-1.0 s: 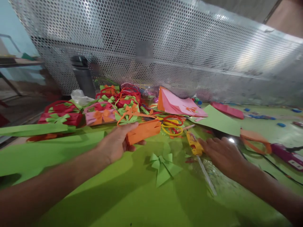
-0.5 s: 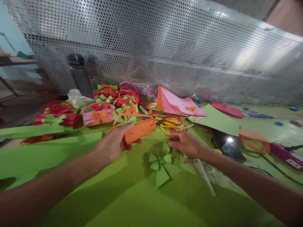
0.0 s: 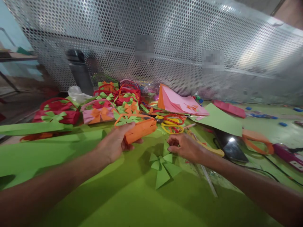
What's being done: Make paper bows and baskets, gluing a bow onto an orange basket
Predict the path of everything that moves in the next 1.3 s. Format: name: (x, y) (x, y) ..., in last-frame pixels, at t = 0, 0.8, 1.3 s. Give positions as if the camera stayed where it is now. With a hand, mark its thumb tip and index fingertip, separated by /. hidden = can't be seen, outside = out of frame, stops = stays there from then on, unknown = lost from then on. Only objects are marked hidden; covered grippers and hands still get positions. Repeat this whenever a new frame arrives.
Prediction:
right hand: (170, 148)/(169, 148) (178, 144)/(173, 137) (207, 154)/(201, 142)

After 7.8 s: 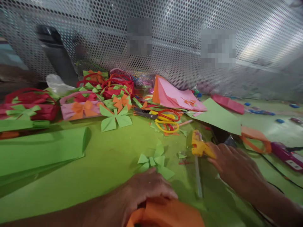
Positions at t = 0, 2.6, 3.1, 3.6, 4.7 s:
orange paper basket: (166, 214) hidden hidden (163, 204) (162, 205)
right hand: (213, 154)/(208, 147) (158, 153)/(160, 155) (160, 152)/(158, 156) (161, 155)/(159, 158) (158, 156)/(159, 154)

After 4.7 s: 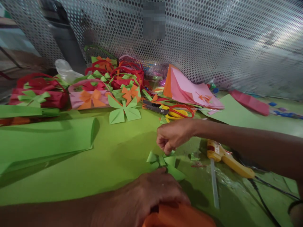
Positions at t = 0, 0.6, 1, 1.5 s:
right hand: (168, 155)/(170, 153) (169, 152)/(167, 152) (167, 152)/(164, 147) (166, 155)/(160, 143)

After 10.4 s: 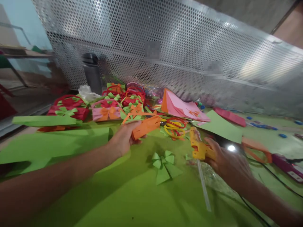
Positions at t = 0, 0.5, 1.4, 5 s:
green paper bow: (164, 165) (164, 165) (164, 165) (149, 142)
right hand: (206, 154)/(204, 141) (196, 153)/(194, 150) (167, 156)/(170, 158) (158, 141)/(159, 135)

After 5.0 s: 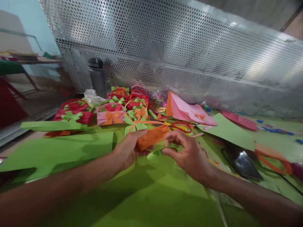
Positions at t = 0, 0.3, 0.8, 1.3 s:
green paper bow: (156, 153) (158, 146) stops
right hand: (165, 148)/(165, 142) (165, 143)/(168, 134) (166, 142)/(170, 135) (167, 141)/(171, 138)

